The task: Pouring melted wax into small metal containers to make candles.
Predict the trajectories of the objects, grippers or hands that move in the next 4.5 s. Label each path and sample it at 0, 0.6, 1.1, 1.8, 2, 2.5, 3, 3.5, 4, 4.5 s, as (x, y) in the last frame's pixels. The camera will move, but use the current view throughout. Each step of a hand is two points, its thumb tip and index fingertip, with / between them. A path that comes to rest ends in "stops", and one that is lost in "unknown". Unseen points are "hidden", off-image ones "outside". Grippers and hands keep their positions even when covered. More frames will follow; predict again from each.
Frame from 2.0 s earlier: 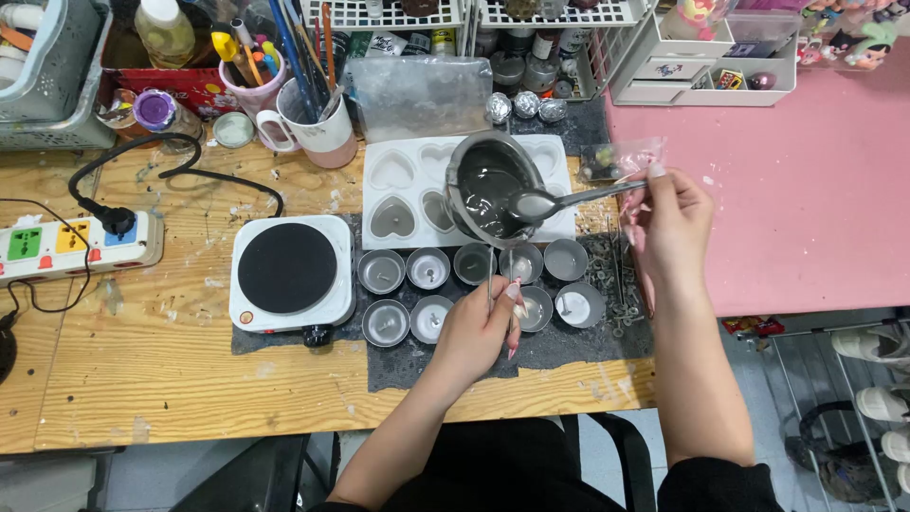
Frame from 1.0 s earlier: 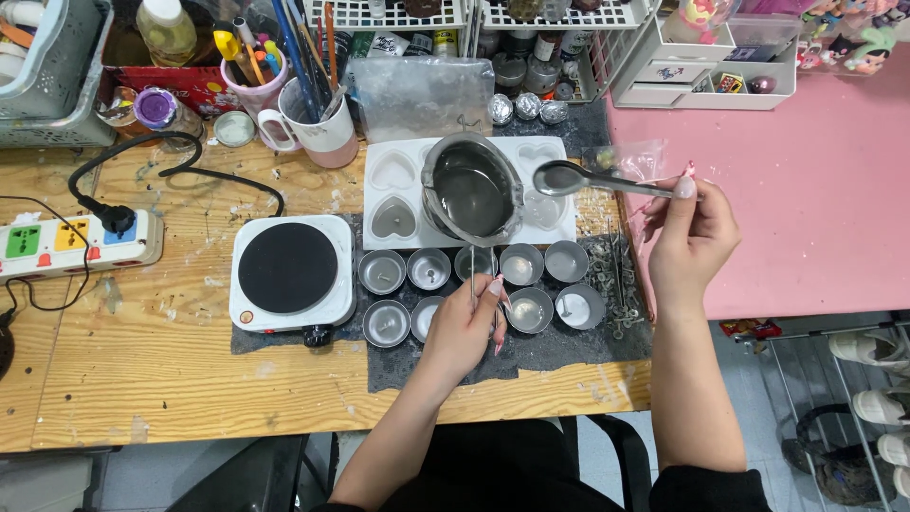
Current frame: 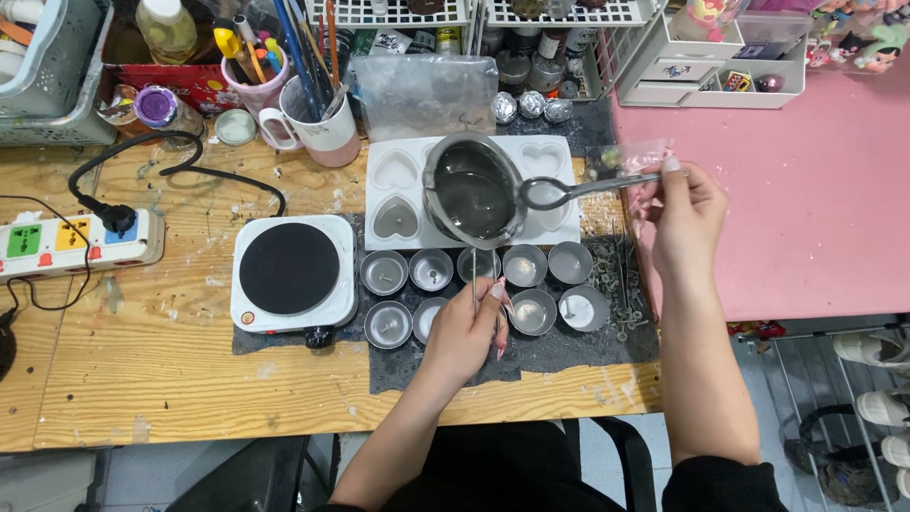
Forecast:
metal melting pot with wire handle: (475, 191) (453, 193) (448, 198) (494, 236) (509, 248) (484, 259) (469, 254) (434, 235) (498, 236) (509, 237)
metal spoon: (586, 188) (599, 189) (556, 186) (544, 249) (562, 260) (550, 268) (562, 255) (575, 251) (563, 245) (605, 249)
left hand: (499, 289)/(506, 307) (480, 289)/(490, 306) (473, 299)/(482, 315) (496, 350)/(498, 369) (503, 363)/(505, 378) (479, 375)/(485, 393) (470, 364)/(474, 385) (448, 341)/(458, 359) (500, 345)/(501, 364) (510, 344)/(510, 362)
right hand: (672, 160)/(650, 172) (636, 190)/(631, 190) (636, 183)/(615, 189) (608, 233)/(590, 240) (621, 241)/(600, 250) (635, 252)/(609, 259) (652, 239)/(627, 248) (634, 261)/(620, 262) (636, 255)/(622, 255) (696, 232)/(673, 244)

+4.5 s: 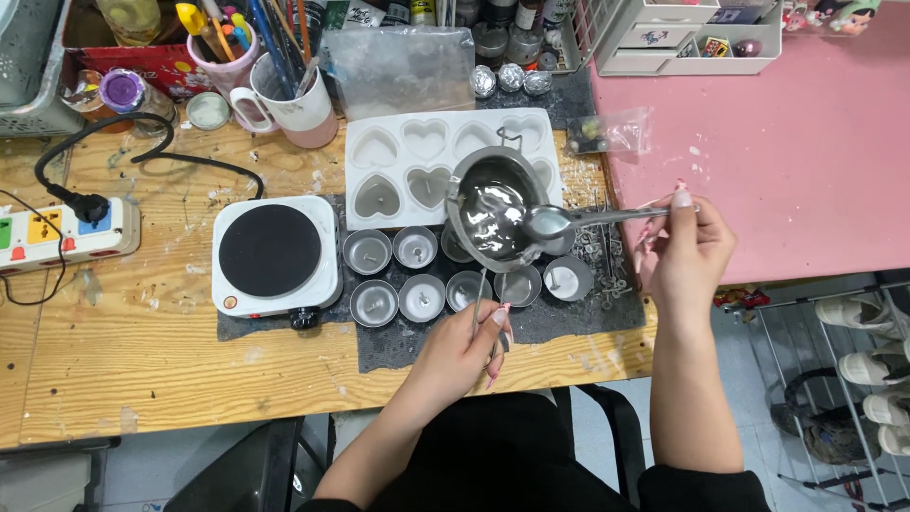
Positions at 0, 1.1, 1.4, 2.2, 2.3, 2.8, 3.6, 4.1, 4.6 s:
metal melting pot with wire handle: (498, 208) (317, 225) (261, 237) (244, 236) stops
metal spoon: (594, 218) (380, 230) (290, 246) (291, 254) stops
left hand: (502, 314)/(503, 333) (353, 336)/(374, 348) (303, 337)/(324, 350) (273, 354)/(324, 334) (283, 385)/(335, 336) (504, 392)/(508, 360) (581, 336)/(591, 306) (594, 343)/(594, 312) (603, 324)/(590, 308)
right hand: (683, 195)/(661, 208) (418, 242)/(405, 232) (332, 278)/(299, 248) (361, 385)/(353, 366) (373, 386)/(366, 366) (585, 308)/(597, 296) (610, 307)/(620, 298) (618, 308)/(625, 295) (605, 324)/(611, 311)

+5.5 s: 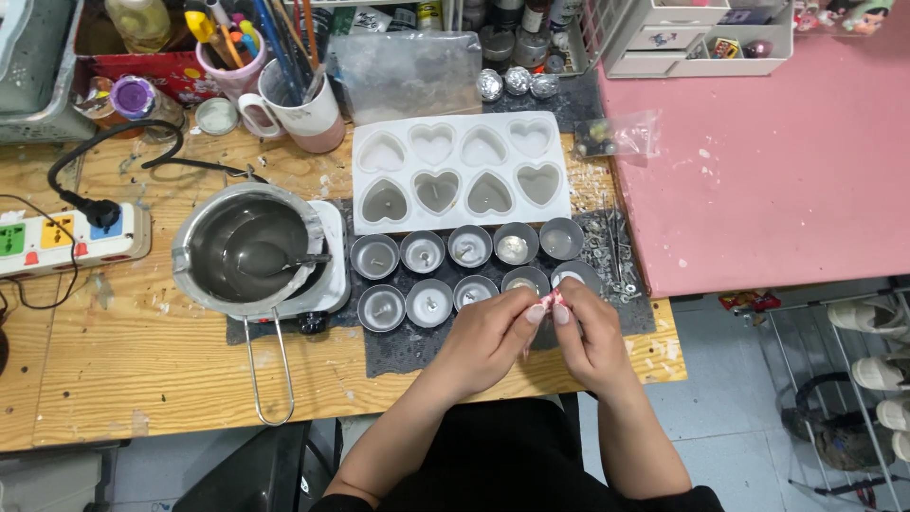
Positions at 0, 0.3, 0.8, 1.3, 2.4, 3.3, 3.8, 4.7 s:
long metal tweezers: (616, 250) (616, 250) (616, 250) (616, 250) (617, 222) (645, 212) (622, 319) (579, 318)
small candle wick with metal base: (547, 302) (540, 295) (511, 291) (506, 295) (481, 265) (473, 265) (474, 267) (499, 284)
left hand: (539, 311)/(536, 321) (539, 314)/(516, 287) (504, 295)/(497, 294) (494, 289)/(497, 303) (475, 275)/(492, 261) (464, 274)/(484, 263) (466, 275)/(491, 265) (476, 283)/(503, 280)
right hand: (558, 306)/(551, 305) (553, 299)/(541, 305) (524, 293)/(513, 291) (522, 291)/(520, 289) (609, 244)/(624, 238) (640, 231)/(652, 223) (634, 313)/(602, 279) (545, 318)/(554, 304)

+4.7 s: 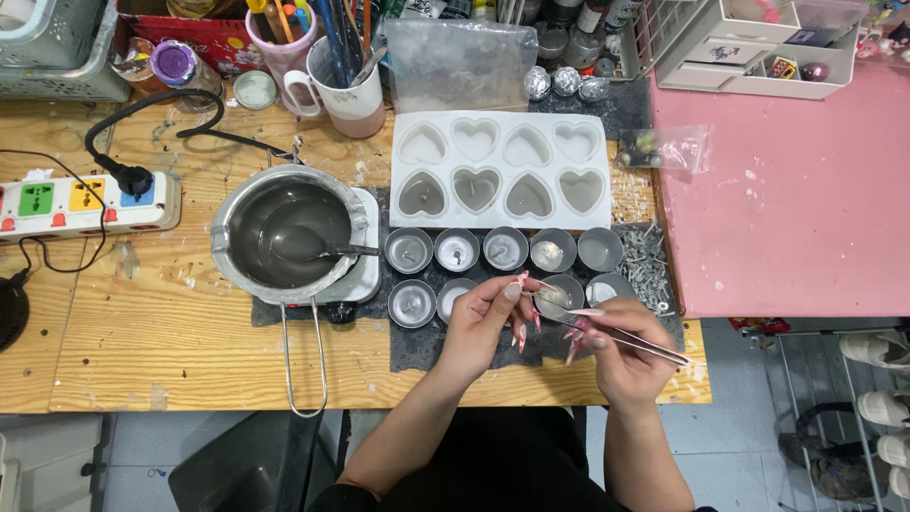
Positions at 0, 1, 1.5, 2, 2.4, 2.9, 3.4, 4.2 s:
long metal tweezers: (619, 334) (624, 323) (632, 322) (621, 251) (586, 239) (583, 236) (590, 231) (595, 229)
small candle wick with metal base: (535, 290) (538, 293) (542, 292) (554, 248) (545, 248) stops
left hand: (512, 288)/(539, 286) (519, 289)/(546, 286) (519, 289)/(537, 281) (522, 296)/(523, 281) (531, 321)/(529, 310) stops
right hand: (582, 331)/(593, 317) (603, 312)/(627, 310) (610, 306)/(636, 309) (602, 245)/(616, 244) (567, 239)/(581, 235) (566, 238)/(579, 231) (571, 236)/(585, 232) (575, 229)/(591, 232)

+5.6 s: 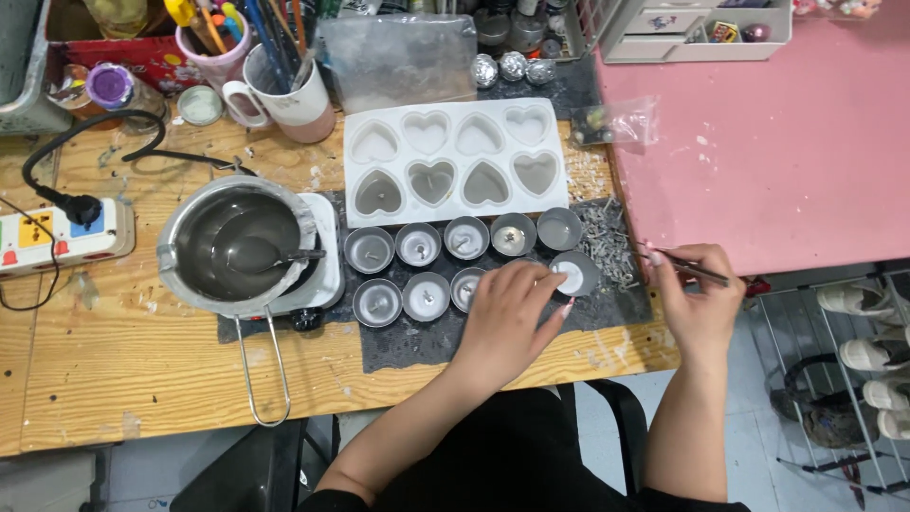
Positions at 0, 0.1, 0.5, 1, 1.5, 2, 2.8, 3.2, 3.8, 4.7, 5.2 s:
long metal tweezers: (682, 265) (674, 267) (653, 247) (676, 251) (668, 249) (690, 314) (609, 353) (602, 307) (649, 339) (627, 361) (643, 359)
small candle wick with metal base: hidden hidden hidden hidden hidden (643, 281) (536, 291) (530, 292) (529, 300) (532, 317) (557, 291)
left hand: (562, 313)/(561, 275) (577, 305)/(581, 264) (601, 277)/(617, 219) (592, 272)/(600, 238) (594, 270)/(600, 240) (613, 266)/(596, 263) (525, 286)/(535, 310) (512, 291)/(533, 298) (508, 305)/(515, 288) (510, 311)/(524, 303) (535, 302)/(549, 288)
right hand: (659, 256)/(676, 255) (650, 257)/(667, 257) (635, 238)/(647, 243) (660, 239)/(669, 246) (651, 231)/(658, 245) (674, 282)/(686, 296) (596, 345)/(625, 342) (612, 290)/(609, 302) (656, 337)/(666, 324) (621, 352)/(653, 347) (639, 345)/(673, 348)

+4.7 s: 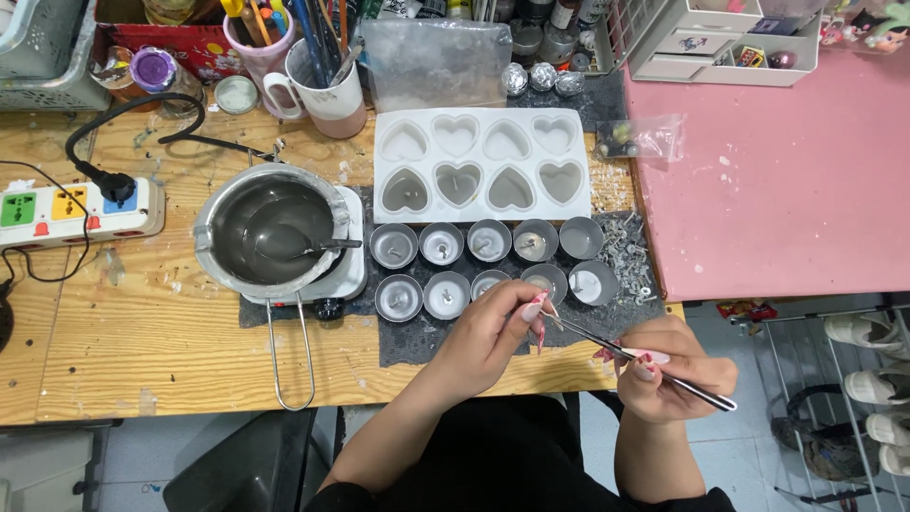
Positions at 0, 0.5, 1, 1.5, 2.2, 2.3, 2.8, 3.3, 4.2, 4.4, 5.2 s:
long metal tweezers: (647, 366) (662, 364) (679, 372) (687, 368) (664, 354) (663, 355) (671, 382) (666, 382) (645, 246) (624, 241) (611, 239)
small candle wick with metal base: (553, 317) (579, 294) (592, 304) (596, 325) (580, 326) (581, 327) (588, 342) (583, 342) (592, 237) (581, 234) (575, 237)
left hand: (532, 310)/(546, 303) (557, 303)/(571, 291) (575, 307)/(584, 295) (586, 329)/(597, 314) (559, 334)/(568, 321) (561, 333)/(569, 322) (572, 348)/(582, 333) (566, 351)/(578, 337) (539, 315)/(538, 286) (537, 312)/(535, 285) (535, 312)/(531, 279)
right hand: (642, 356)/(673, 352) (659, 351)/(693, 355) (675, 360)/(713, 367) (688, 360)/(722, 364) (662, 344)/(688, 346) (660, 343)/(687, 347) (665, 368)/(684, 368) (658, 369)/(682, 370) (635, 234)/(649, 236) (612, 234)/(628, 235) (597, 235)/(616, 234)

